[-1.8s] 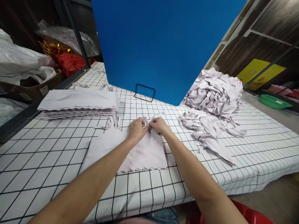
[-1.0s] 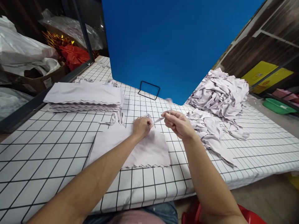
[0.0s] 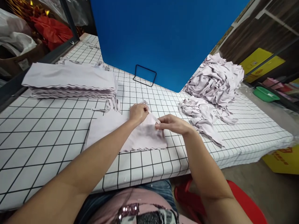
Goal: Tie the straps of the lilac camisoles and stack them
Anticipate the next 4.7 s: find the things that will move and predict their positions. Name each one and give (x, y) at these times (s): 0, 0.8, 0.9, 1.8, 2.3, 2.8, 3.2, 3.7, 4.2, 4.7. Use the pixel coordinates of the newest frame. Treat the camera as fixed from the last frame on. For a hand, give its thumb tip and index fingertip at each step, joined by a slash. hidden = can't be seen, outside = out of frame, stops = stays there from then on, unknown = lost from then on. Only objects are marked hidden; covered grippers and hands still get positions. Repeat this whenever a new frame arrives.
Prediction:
left hand: (146, 112)/(148, 112) (146, 112)/(148, 112) (146, 112)/(148, 112) (146, 112)/(148, 112) (147, 108)/(147, 111) (147, 113)/(145, 112) (146, 124)/(144, 124) stops
right hand: (156, 125)/(157, 130) (149, 118)/(157, 121) (153, 124)/(161, 128) (171, 144)/(167, 145) (162, 115)/(162, 121) (155, 113)/(154, 116) (147, 118)/(147, 119) (146, 121)/(147, 123) (144, 121)/(146, 121) (147, 115)/(149, 112)

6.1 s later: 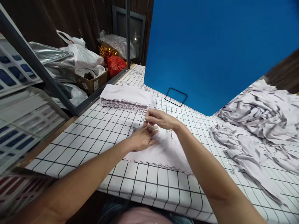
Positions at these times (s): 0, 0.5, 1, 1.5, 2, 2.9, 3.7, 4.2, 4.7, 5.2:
left hand: (159, 141)/(158, 134) (157, 140)/(154, 140) (158, 142)/(159, 134) (157, 135)/(161, 123) (154, 126)/(154, 129) (151, 138)/(150, 138) (151, 137)/(149, 138) stops
right hand: (145, 119)/(145, 122) (150, 128)/(158, 133) (169, 153)/(166, 156) (166, 126)/(165, 127) (153, 120)/(156, 123) (155, 135)/(158, 136) (154, 134)/(157, 135) (153, 134)/(155, 136) (154, 135)/(156, 136) (152, 134)/(153, 135)

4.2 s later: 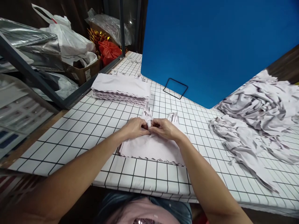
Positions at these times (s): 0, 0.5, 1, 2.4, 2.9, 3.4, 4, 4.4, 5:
lilac camisole: (152, 145) (152, 145) (151, 145) (152, 144) (141, 136) stops
lilac camisole: (249, 158) (249, 158) (249, 158) (249, 158) (249, 158) (258, 165) (204, 162) (200, 158) (180, 158)
left hand: (151, 132)/(146, 133) (150, 132)/(147, 133) (150, 132)/(145, 133) (151, 132)/(146, 131) (141, 141)/(147, 126) (140, 134)/(149, 126) (197, 143)/(189, 144) (191, 129)/(184, 133) (166, 139)/(163, 140)
right hand: (152, 128)/(154, 130) (153, 129)/(155, 130) (151, 128)/(152, 130) (140, 111)/(142, 112) (161, 143)/(160, 129) (234, 147)/(233, 144) (203, 140)/(195, 141) (202, 144)/(198, 144) (191, 142)/(188, 142)

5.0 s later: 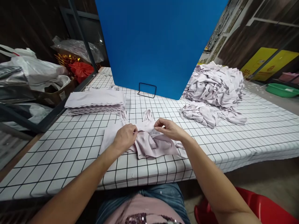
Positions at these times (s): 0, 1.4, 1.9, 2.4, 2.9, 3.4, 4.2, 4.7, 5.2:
lilac camisole: (150, 142) (123, 134) (102, 153) (129, 140) (139, 139) (140, 138) (142, 139) (134, 65) (135, 130)
left hand: (140, 132)/(138, 133) (75, 107)/(74, 118) (8, 150)/(37, 142) (79, 124)/(76, 125) (119, 132)/(117, 132) (118, 133)/(113, 127) (114, 129)/(113, 133) (101, 54)/(102, 59) unknown
right hand: (155, 127)/(155, 128) (180, 115)/(180, 119) (191, 123)/(192, 127) (175, 136)/(174, 135) (168, 128)/(167, 128) (173, 130)/(174, 130) (175, 128)/(179, 134) unknown

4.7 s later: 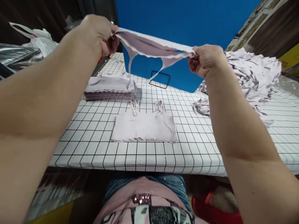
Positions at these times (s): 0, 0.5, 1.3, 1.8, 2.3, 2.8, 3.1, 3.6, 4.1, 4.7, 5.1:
lilac camisole: (152, 47) (146, 120) (145, 126) (147, 123) (142, 124) (143, 125) (144, 126) (144, 125) (143, 124) (145, 127) (146, 127)

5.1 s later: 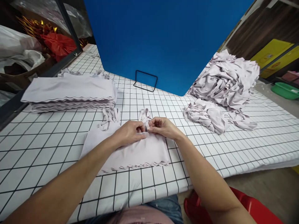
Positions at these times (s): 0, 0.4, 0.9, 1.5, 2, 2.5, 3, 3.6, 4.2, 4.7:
lilac camisole: (128, 149) (128, 149) (128, 150) (127, 151) (128, 150) (128, 150) (127, 146) (125, 146) (123, 149) (121, 145)
left hand: (146, 136)/(143, 135) (147, 136)/(144, 136) (147, 134)/(141, 136) (143, 135)/(139, 135) (147, 135)/(142, 136) (149, 136)/(143, 137) (153, 138)/(159, 126) (160, 150)/(163, 137) (98, 123)/(99, 124) (95, 131)/(92, 122)
right hand: (148, 130)/(150, 127) (148, 132)/(149, 127) (145, 131)/(149, 129) (141, 130)/(147, 128) (144, 129)/(150, 127) (146, 117)/(149, 114) (143, 106)/(146, 103) (150, 108)/(150, 105) (122, 120)/(122, 122) (108, 115)/(108, 117)

